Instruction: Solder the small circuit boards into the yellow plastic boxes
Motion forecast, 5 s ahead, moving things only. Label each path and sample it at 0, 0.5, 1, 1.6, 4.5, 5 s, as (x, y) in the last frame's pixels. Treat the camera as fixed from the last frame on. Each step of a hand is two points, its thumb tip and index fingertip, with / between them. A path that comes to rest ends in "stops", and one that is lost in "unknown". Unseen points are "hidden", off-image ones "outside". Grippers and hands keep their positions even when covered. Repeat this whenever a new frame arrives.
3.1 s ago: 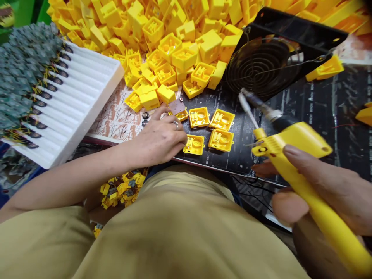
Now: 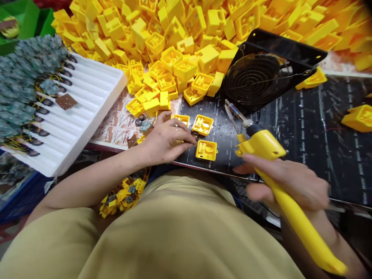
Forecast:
yellow soldering gun: hidden hidden (269, 183) (267, 183) hidden (218, 107)
left hand: (190, 143)/(192, 147) (196, 149)/(194, 153) (197, 149)/(193, 152) (196, 149)/(193, 153) (199, 145)/(197, 147) (97, 106)/(106, 105)

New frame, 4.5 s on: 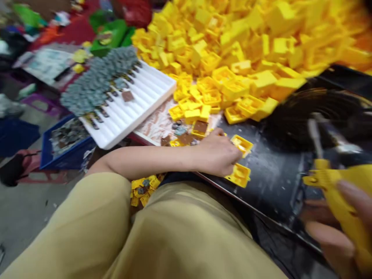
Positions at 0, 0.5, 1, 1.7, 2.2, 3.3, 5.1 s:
yellow soldering gun: hidden (262, 130) (281, 136) (333, 151) (309, 129) (323, 207) hidden
small wired circuit board: hidden (134, 86) (127, 66) (250, 154) (209, 160) (204, 161) (204, 161)
left hand: (227, 161)/(224, 163) (147, 103)/(153, 103) (128, 63)/(130, 68) (253, 164)/(269, 151) (241, 140)/(234, 144) (231, 144)/(228, 146) (236, 133)/(238, 130)

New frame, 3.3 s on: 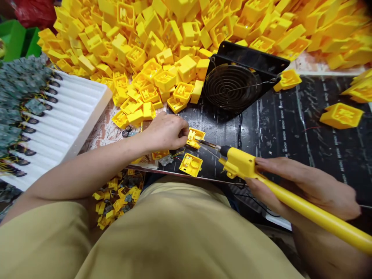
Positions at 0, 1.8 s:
left hand: (182, 136)/(182, 138) (182, 125)/(184, 121)

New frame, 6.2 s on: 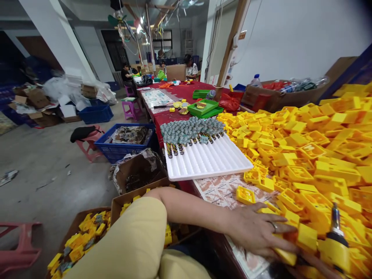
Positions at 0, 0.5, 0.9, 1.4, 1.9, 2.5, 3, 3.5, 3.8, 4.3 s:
yellow plastic box: hidden hidden (321, 256) (338, 270) (327, 277) outside outside stops
yellow plastic box: hidden hidden hidden hidden hidden (279, 219) (280, 226) outside outside outside
yellow plastic box: hidden hidden hidden hidden hidden (327, 238) (327, 238) (327, 238) (306, 233) outside
left hand: (282, 261)/(295, 249) outside outside/(306, 269) (314, 270)/(336, 269) (320, 250)/(334, 254) outside/(307, 275) (276, 235)/(276, 213) outside (286, 234)/(303, 227) (294, 210)/(297, 201)

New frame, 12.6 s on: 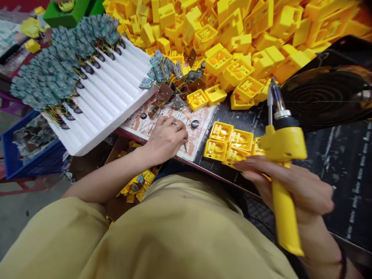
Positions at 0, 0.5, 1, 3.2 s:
yellow soldering gun: (282, 151) (287, 170) (292, 190) (274, 148)
left hand: (187, 139)/(184, 141) (204, 147)/(205, 150) (207, 149)/(203, 153) (195, 142)/(192, 144)

